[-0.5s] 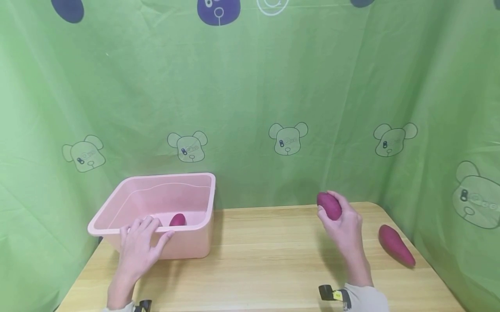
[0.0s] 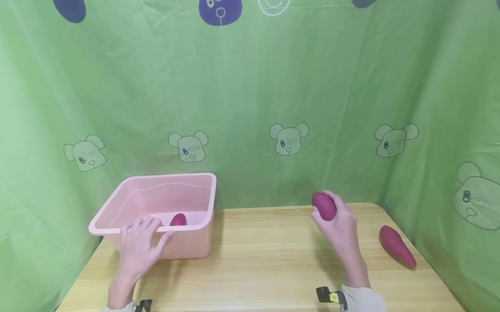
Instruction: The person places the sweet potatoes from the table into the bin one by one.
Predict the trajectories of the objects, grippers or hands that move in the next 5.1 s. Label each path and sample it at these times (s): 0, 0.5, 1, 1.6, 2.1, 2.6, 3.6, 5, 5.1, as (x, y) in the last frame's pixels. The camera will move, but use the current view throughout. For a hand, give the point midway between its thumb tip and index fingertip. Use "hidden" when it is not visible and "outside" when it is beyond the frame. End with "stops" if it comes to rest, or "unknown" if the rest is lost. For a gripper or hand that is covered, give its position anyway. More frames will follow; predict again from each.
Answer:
purple sweet potato: (325, 206) (317, 208) (314, 206) (308, 205) (299, 205) (291, 206) (267, 206) (230, 192) (228, 192)
right hand: (331, 199) (324, 201) (321, 199) (315, 198) (306, 199) (299, 200) (274, 201) (237, 189) (235, 189)

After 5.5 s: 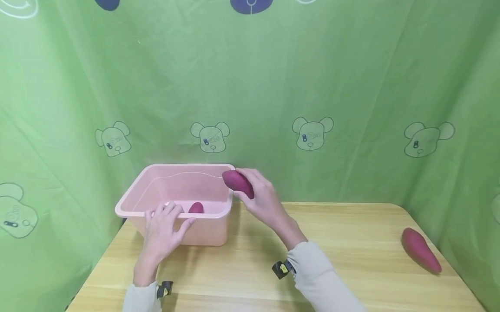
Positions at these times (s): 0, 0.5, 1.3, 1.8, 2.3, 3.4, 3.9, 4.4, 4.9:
purple sweet potato: (239, 184) (222, 182) (205, 185) (204, 188) (200, 193) hidden hidden hidden hidden
right hand: (247, 180) (230, 176) (217, 182) (216, 184) (212, 188) (229, 193) (247, 193) (272, 196) (291, 199)

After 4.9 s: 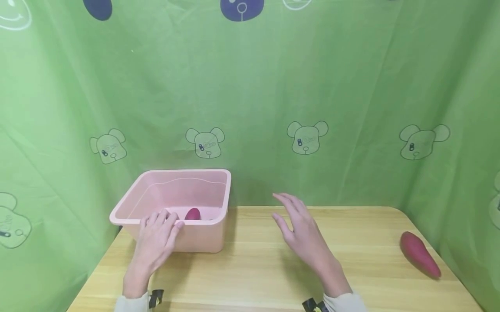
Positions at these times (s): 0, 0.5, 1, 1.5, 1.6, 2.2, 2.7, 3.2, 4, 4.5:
right hand: (285, 204) (304, 204) (321, 203) (328, 201) (329, 201) (346, 200) (361, 199) (376, 201) (394, 208) (402, 215)

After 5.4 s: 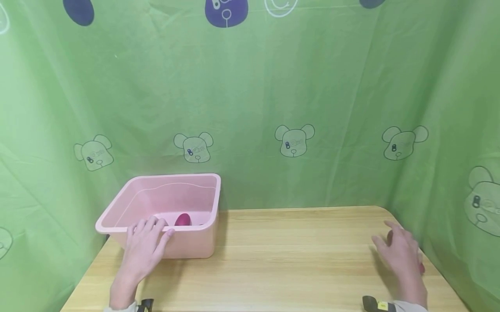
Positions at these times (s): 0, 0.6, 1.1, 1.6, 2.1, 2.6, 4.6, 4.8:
purple sweet potato: (402, 249) (402, 249) (405, 248) (408, 250) (411, 252) (411, 253) (412, 243) (413, 241)
right hand: (390, 224) (397, 227) (406, 232) (411, 239) (415, 241) (416, 243) (415, 233) (415, 231)

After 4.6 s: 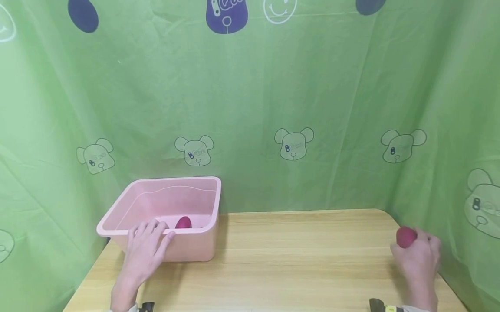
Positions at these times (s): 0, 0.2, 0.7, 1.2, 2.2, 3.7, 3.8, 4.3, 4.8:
purple sweet potato: (409, 242) (410, 240) (409, 236) (407, 229) (395, 220) (370, 212) (368, 212) (360, 211) (349, 211)
right hand: (416, 236) (416, 234) (415, 229) (416, 222) (402, 210) (376, 201) (374, 200) (365, 201) (355, 201)

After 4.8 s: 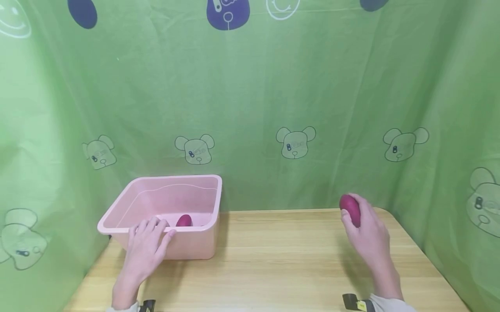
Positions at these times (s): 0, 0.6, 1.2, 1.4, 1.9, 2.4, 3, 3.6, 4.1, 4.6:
purple sweet potato: (352, 211) (347, 210) (339, 210) (337, 211) (333, 209) (330, 208) (324, 209) (304, 215) (284, 211) (257, 203)
right hand: (358, 200) (354, 200) (348, 200) (346, 201) (341, 200) (337, 199) (329, 201) (311, 209) (291, 207) (266, 200)

